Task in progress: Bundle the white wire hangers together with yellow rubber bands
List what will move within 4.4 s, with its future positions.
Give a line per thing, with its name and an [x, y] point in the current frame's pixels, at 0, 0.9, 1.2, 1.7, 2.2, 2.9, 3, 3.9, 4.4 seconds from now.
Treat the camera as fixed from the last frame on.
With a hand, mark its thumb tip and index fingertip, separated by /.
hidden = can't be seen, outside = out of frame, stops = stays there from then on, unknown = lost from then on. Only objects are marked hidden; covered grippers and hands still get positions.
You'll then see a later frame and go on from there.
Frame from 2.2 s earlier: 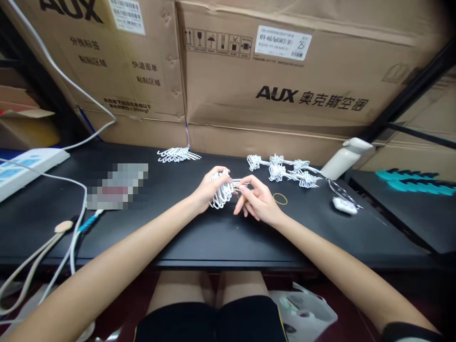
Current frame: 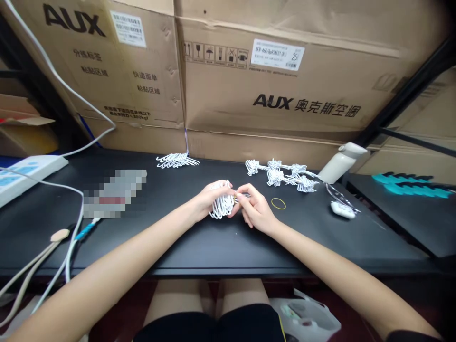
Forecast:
bundle of white wire hangers: [222, 201] [215, 189] [217, 191] [224, 200] [222, 200] [222, 200] [220, 200] [228, 203] [224, 204]
yellow rubber band: hidden [228, 193] [229, 198] [235, 194] [233, 195] [242, 200] [241, 200] [243, 197] [243, 195]
left hand: [236, 190]/[233, 187] [218, 178]/[214, 179] [219, 179]/[216, 179] [231, 185]/[227, 186] [230, 185]/[233, 189] [231, 187]/[235, 188] [232, 188]/[236, 190] [242, 198]/[242, 189] [239, 202]/[238, 191]
right hand: [239, 194]/[239, 197] [235, 206]/[238, 209] [234, 204]/[236, 208] [242, 190]/[243, 193] [242, 191]/[242, 194] [250, 185]/[251, 191] [250, 185]/[251, 192] [242, 188]/[245, 194] [250, 184]/[253, 182]

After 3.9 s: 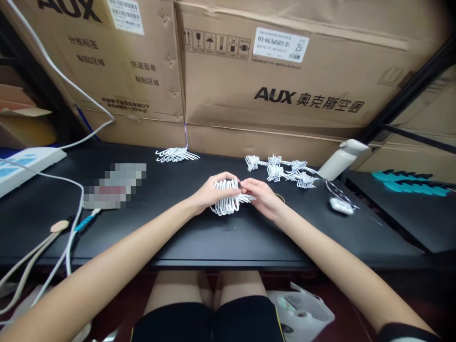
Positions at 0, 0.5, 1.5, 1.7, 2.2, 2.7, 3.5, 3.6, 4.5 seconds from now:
bundle of white wire hangers: [227, 198] [223, 199] [231, 196] [232, 196] [234, 197] [237, 198] [240, 197] [239, 194] [235, 185]
left hand: [241, 192]/[241, 184] [238, 197]/[237, 187] [240, 205]/[243, 187] [243, 206]/[243, 189] [246, 212]/[239, 199] [244, 215]/[237, 196] [244, 215]/[241, 193] [243, 211]/[242, 192] [239, 196]/[240, 191]
right hand: [241, 183]/[244, 189] [249, 180]/[252, 177] [241, 198]/[252, 186] [236, 199]/[245, 188] [235, 198]/[239, 187] [229, 205]/[229, 197] [241, 197]/[239, 188] [241, 191]/[240, 184] [246, 190]/[245, 185]

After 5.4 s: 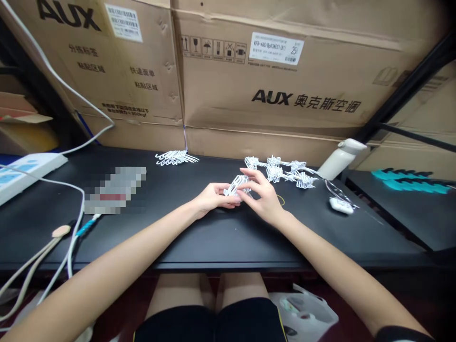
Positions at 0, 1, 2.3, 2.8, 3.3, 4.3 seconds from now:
bundle of white wire hangers: [234, 188] [238, 177] [235, 188] [234, 189] [232, 187] [238, 184]
left hand: [242, 199]/[242, 191] [236, 189]/[235, 174] [244, 199]/[245, 194] [242, 198]/[240, 197] [241, 195]/[239, 194] [242, 199]/[243, 187]
right hand: [241, 192]/[238, 190] [247, 181]/[252, 185] [243, 190]/[240, 190] [238, 196]/[237, 198] [240, 193]/[237, 193] [244, 184]/[247, 177]

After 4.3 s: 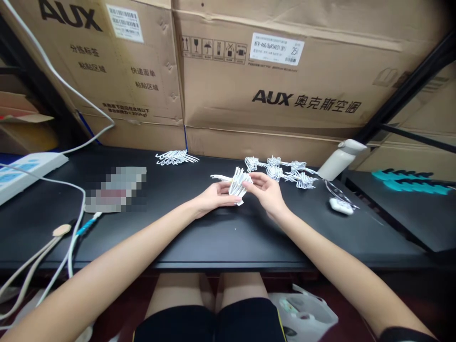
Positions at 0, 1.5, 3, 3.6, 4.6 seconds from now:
bundle of white wire hangers: [238, 184] [234, 182] [236, 188] [235, 181] [253, 173]
left hand: [242, 199]/[243, 187] [239, 193]/[242, 189] [238, 186]/[244, 191] [228, 172]/[233, 176] [227, 176]/[226, 175]
right hand: [243, 184]/[247, 177] [243, 185]/[243, 178] [244, 182]/[243, 178] [250, 179]/[246, 180] [260, 180]/[258, 180]

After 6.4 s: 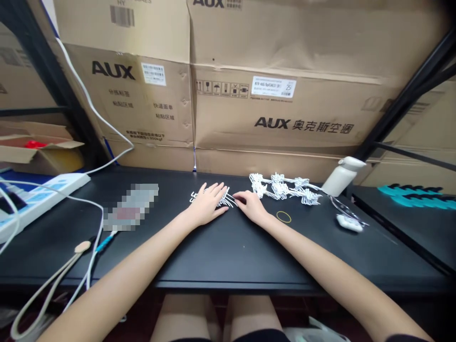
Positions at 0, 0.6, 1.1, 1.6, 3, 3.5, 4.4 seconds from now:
white wire hanger: hidden [243, 198] [225, 186] [216, 181] [224, 189] [227, 193] [226, 205]
white wire hanger: hidden hidden hidden hidden [251, 195] [244, 201] [231, 205]
left hand: [228, 208]/[229, 190] [232, 208]/[229, 186] [229, 190]/[225, 186] [221, 183]/[218, 182] [229, 194]/[226, 190] [230, 199]/[228, 192] [234, 202]/[234, 195]
right hand: [237, 200]/[231, 199] [254, 204]/[251, 208] [239, 198]/[234, 198] [243, 202]/[241, 204] [257, 201]/[259, 203] [252, 206]/[254, 208] [238, 211]/[240, 213]

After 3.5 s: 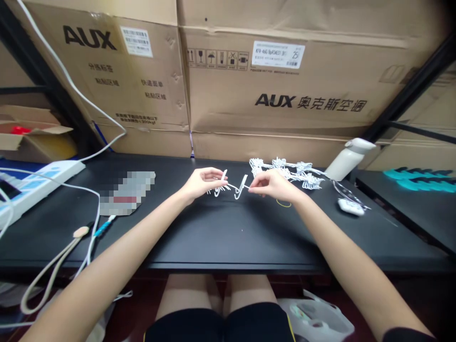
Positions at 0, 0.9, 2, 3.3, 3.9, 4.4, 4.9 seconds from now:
white wire hanger: [224, 178] [223, 190] [223, 191] [223, 193] [204, 169] [211, 177] [211, 183]
white wire hanger: [242, 186] [228, 190] [225, 191] [224, 193] [204, 169] [211, 177] [211, 183]
white wire hanger: hidden hidden hidden hidden hidden [234, 188] [240, 181]
left hand: [227, 184]/[225, 177] [231, 187]/[231, 180] [228, 182]/[228, 182] [230, 186]/[232, 180] [204, 160]/[205, 156] [213, 168]/[214, 163] [217, 174]/[219, 169]
right hand: [250, 191]/[253, 193] [236, 197]/[238, 199] [232, 196]/[235, 197] [231, 197]/[233, 198] [227, 199]/[221, 191] [249, 191]/[246, 193] [253, 183]/[254, 184]

